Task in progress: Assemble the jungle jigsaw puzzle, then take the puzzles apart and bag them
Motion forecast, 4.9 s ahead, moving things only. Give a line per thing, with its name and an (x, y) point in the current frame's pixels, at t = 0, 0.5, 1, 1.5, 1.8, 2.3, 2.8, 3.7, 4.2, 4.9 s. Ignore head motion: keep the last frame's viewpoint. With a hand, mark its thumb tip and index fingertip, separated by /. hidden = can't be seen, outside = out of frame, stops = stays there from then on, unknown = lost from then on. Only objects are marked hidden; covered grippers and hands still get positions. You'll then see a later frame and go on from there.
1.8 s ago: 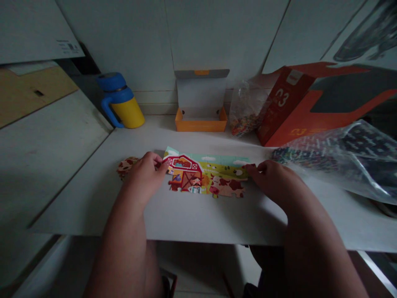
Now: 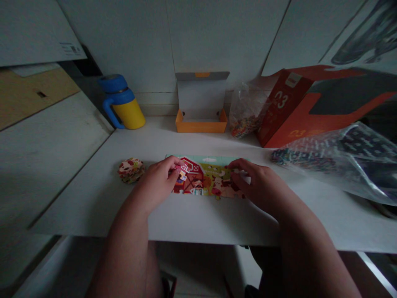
stack of puzzle pieces: (238, 172) (243, 169) (248, 172) (246, 182) (242, 184) (236, 184) (236, 184) (212, 188) (206, 193) (206, 193)
red barn puzzle pieces: (182, 168) (180, 168) (174, 170) (175, 181) (181, 185) (185, 186) (188, 184) (188, 186) (188, 184) (190, 182)
left hand: (178, 170)/(183, 167) (179, 169)/(181, 166) (174, 173)/(173, 168) (178, 183)/(172, 185) (187, 188)/(175, 191) (190, 189)/(177, 185) (193, 187)/(182, 174) (179, 185)/(173, 192) (172, 175)/(172, 186) (182, 179)/(181, 178)
right hand: (235, 174)/(230, 171) (241, 171)/(237, 169) (243, 175)/(245, 170) (242, 189)/(242, 179) (240, 184)/(250, 183) (230, 188)/(244, 193) (233, 183)/(247, 192) (213, 193)/(215, 195) (207, 200)/(206, 197) (206, 198)/(205, 196)

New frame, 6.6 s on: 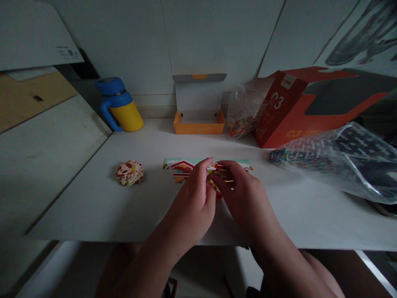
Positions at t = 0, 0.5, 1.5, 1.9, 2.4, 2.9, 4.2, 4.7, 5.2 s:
farm jigsaw puzzle: (189, 167) (189, 167) (208, 189) (209, 190) (209, 189) (209, 189) (209, 190) (209, 191) (211, 198)
stack of puzzle pieces: (218, 175) (258, 166) (253, 168) (250, 167) (252, 165) (252, 165) (239, 171) stops
sky-edge puzzle pieces: hidden hidden (168, 168) (171, 169) (175, 167) (177, 168) (173, 171) (180, 169) (187, 175)
left hand: (209, 185)/(216, 160) (163, 164)/(167, 161) (170, 169)/(166, 162) (174, 172)/(174, 165) (178, 172)/(183, 173) (179, 172)/(184, 171) (179, 174)/(175, 169) (183, 170)/(182, 167) (190, 177)/(188, 175)
right hand: (215, 178)/(214, 167) (259, 165)/(261, 171) (251, 166)/(254, 170) (247, 168)/(249, 168) (247, 164)/(250, 161) (248, 165)/(250, 162) (237, 172)/(236, 169) (236, 174)/(239, 170) (234, 178)/(235, 170)

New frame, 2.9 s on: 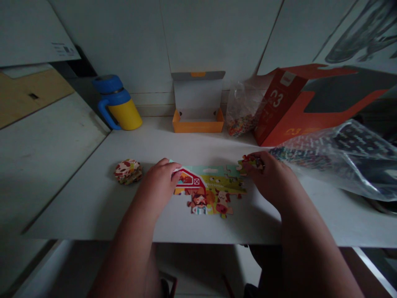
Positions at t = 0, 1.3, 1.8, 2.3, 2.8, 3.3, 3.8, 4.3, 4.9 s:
farm jigsaw puzzle: (207, 188) (207, 189) (207, 189) (209, 197) (210, 201) (210, 202) (209, 201) (212, 210) (212, 210)
stack of puzzle pieces: (251, 163) (238, 170) (237, 170) (236, 171) (235, 172) (232, 171) (231, 168) (225, 171) (216, 175)
sky-edge puzzle pieces: (175, 166) (171, 170) (178, 167) (185, 174) (194, 183) (195, 181) (195, 181) (194, 176) hidden
left hand: (178, 171)/(182, 169) (178, 172)/(173, 168) (182, 169)/(180, 165) (188, 175)/(187, 174) (194, 186)/(197, 186) (195, 185)/(196, 185) (194, 185)/(197, 184) (209, 179)/(207, 177) (203, 169)/(208, 183)
right hand: (246, 164)/(248, 161) (236, 171)/(235, 167) (234, 172)/(238, 168) (233, 176)/(234, 168) (231, 180)/(231, 170) (226, 177)/(234, 168) (227, 176)/(230, 165) (216, 183)/(217, 171) (212, 186)/(215, 178)

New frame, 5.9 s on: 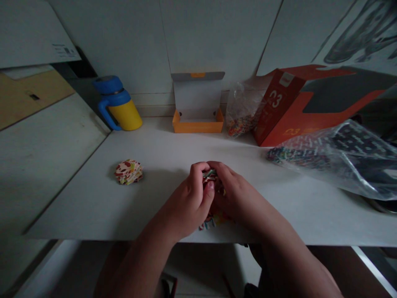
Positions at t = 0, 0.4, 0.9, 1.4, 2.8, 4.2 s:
farm jigsaw puzzle: (212, 219) (212, 219) (212, 219) (215, 203) (212, 182) (208, 185)
stack of puzzle pieces: (210, 175) (241, 164) (213, 180) (215, 179) (244, 172) (239, 167)
left hand: (210, 183)/(212, 170) (193, 190)/(191, 174) (196, 199)/(198, 170) (212, 208)/(206, 171) (207, 226)/(215, 195) (181, 195)/(178, 188)
right hand: (212, 189)/(203, 169) (232, 170)/(240, 166) (212, 186)/(212, 178) (218, 185)/(214, 179) (239, 177)/(243, 174) (235, 170)/(243, 175)

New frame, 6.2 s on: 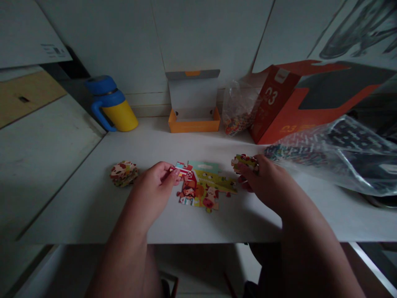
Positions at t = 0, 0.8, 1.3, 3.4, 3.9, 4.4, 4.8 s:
stack of puzzle pieces: (245, 164) (244, 161) (243, 158) (231, 162) (231, 166) (229, 169) (229, 169)
small bunch of puzzle pieces: hidden hidden hidden hidden (197, 200) (202, 190) (202, 188)
left hand: (178, 171)/(178, 174) (180, 174)/(180, 175) (182, 176)/(181, 179) (198, 177)/(202, 161) (195, 207)/(202, 187) (192, 194)/(198, 194) (190, 192)/(197, 191)
right hand: (238, 165)/(248, 172) (237, 162)/(242, 163) (236, 160)/(240, 158) (224, 170)/(229, 166) (223, 169)/(236, 174) (221, 172)/(234, 176) (222, 172)/(235, 176)

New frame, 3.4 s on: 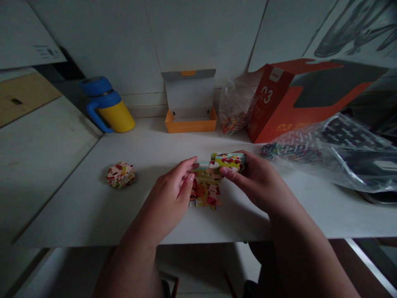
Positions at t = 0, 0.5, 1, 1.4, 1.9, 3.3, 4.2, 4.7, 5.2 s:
stack of puzzle pieces: (227, 161) (228, 166) (226, 169) (225, 169) (221, 173) (227, 167) stops
small bunch of puzzle pieces: hidden (194, 200) (198, 190) (199, 188) (199, 193) (217, 188) (193, 188) (195, 188) (201, 172)
left hand: (194, 177)/(199, 161) (192, 207)/(199, 187) (189, 194)/(195, 194) (187, 192)/(194, 191) (191, 195)/(199, 193) (210, 195)/(211, 197) (195, 196)/(199, 179) (195, 189)/(197, 184) (196, 180)/(197, 176)
right hand: (220, 170)/(225, 166) (219, 169)/(232, 173) (218, 172)/(231, 175) (219, 172)/(231, 176) (217, 178)/(228, 179) (223, 171)/(233, 174) stops

